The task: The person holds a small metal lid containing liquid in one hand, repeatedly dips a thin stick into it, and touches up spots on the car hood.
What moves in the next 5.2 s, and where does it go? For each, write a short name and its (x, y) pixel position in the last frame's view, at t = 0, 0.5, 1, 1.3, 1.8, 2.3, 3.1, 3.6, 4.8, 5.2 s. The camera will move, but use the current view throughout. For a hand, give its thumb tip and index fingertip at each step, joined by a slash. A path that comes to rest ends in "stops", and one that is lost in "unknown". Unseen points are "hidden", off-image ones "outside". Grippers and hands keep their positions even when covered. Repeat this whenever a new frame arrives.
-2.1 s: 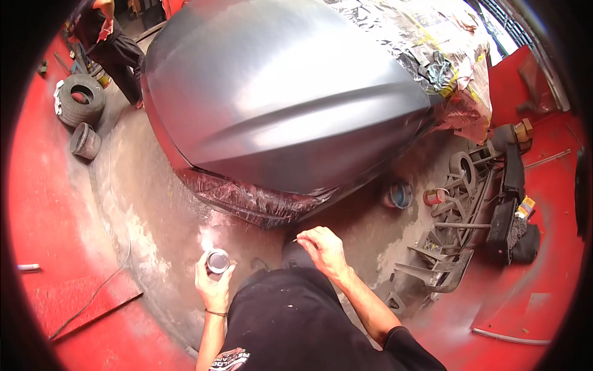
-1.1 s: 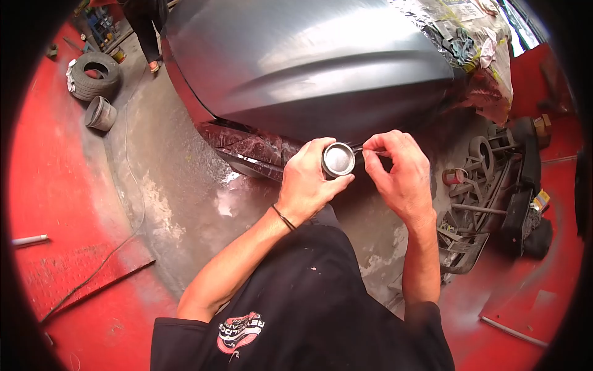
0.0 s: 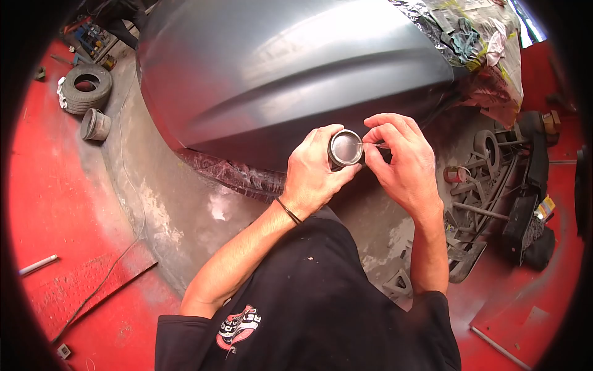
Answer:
small round metal lid: (346, 148) (353, 137) (299, 153) (282, 167) (287, 158) (286, 155) (284, 154) (282, 156) stops
thin touch-up stick: (372, 144) (382, 128) (403, 35) (393, 20) (385, 18) (384, 18) (385, 19) (382, 20) (382, 20) (390, 18)
left hand: (356, 164)/(340, 128) (363, 153)/(347, 117) (317, 166)/(289, 133) (302, 175)/(265, 150) (306, 167)/(269, 142) (306, 163)/(268, 139) (306, 160)/(265, 139) (301, 165)/(264, 140) (299, 167)/(260, 144) (298, 166)/(261, 143)
right hand: (370, 145)/(373, 141) (384, 129)/(386, 124) (404, 35)/(405, 37) (391, 19)/(393, 21) (383, 16)/(385, 17) (383, 16)/(384, 18) (384, 15)/(386, 18) (380, 18)/(382, 19) (380, 17)/(383, 19) (388, 16)/(390, 16)

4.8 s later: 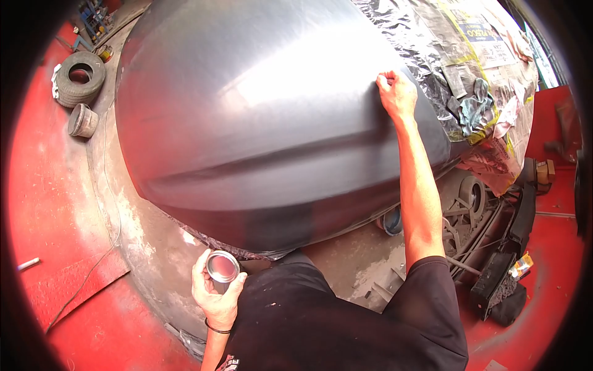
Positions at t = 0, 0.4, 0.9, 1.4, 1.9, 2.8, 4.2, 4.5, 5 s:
small round metal lid: (222, 267) (222, 267) (217, 274) (197, 312) (194, 329) (287, 281) (251, 281) (216, 291) (201, 296)
thin touch-up stick: (380, 80) (390, 80) (288, 224) (207, 323) (194, 337) (305, 300) (308, 274) (301, 263) (301, 273)
left hand: (242, 276)/(206, 250) (241, 276)/(206, 250) (236, 283)/(202, 259) (213, 322)/(185, 299) (207, 334)/(181, 318) (305, 285)/(273, 268) (266, 289)/(235, 265) (229, 298)/(201, 277) (214, 303)/(186, 283)
right hand: (379, 76)/(382, 77) (388, 78)/(391, 77) (293, 223)/(292, 220) (211, 322)/(207, 324) (199, 337)/(195, 337) (313, 295)/(314, 296) (308, 276)/(310, 270) (304, 265)/(305, 263) (306, 275)/(305, 274)

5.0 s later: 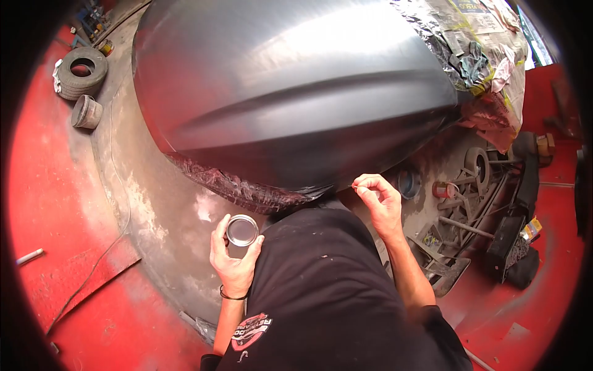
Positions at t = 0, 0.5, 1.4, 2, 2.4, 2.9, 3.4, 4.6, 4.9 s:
small round metal lid: (242, 231) (238, 235) (214, 221) (226, 213) (239, 218) (274, 230) (296, 237) (269, 225) (268, 224)
thin touch-up stick: (354, 186) (391, 136) (404, 107) (401, 56) (407, 103) (424, 106) (420, 52) (383, 23) (383, 23)
left hand: (256, 239)/(226, 215) (256, 239)/(223, 222) (229, 227)/(198, 210) (243, 217)/(208, 202) (256, 223)/(223, 205) (292, 231)/(257, 220) (314, 234)/(278, 230) (288, 223)/(247, 219) (286, 223)/(247, 219)
right hand: (359, 188)/(358, 186) (397, 139)/(394, 135) (414, 100)/(412, 99) (402, 57)/(401, 56) (409, 105)/(408, 102) (425, 107)/(424, 104) (420, 52)/(420, 52) (382, 22)/(384, 26) (382, 21)/(384, 25)

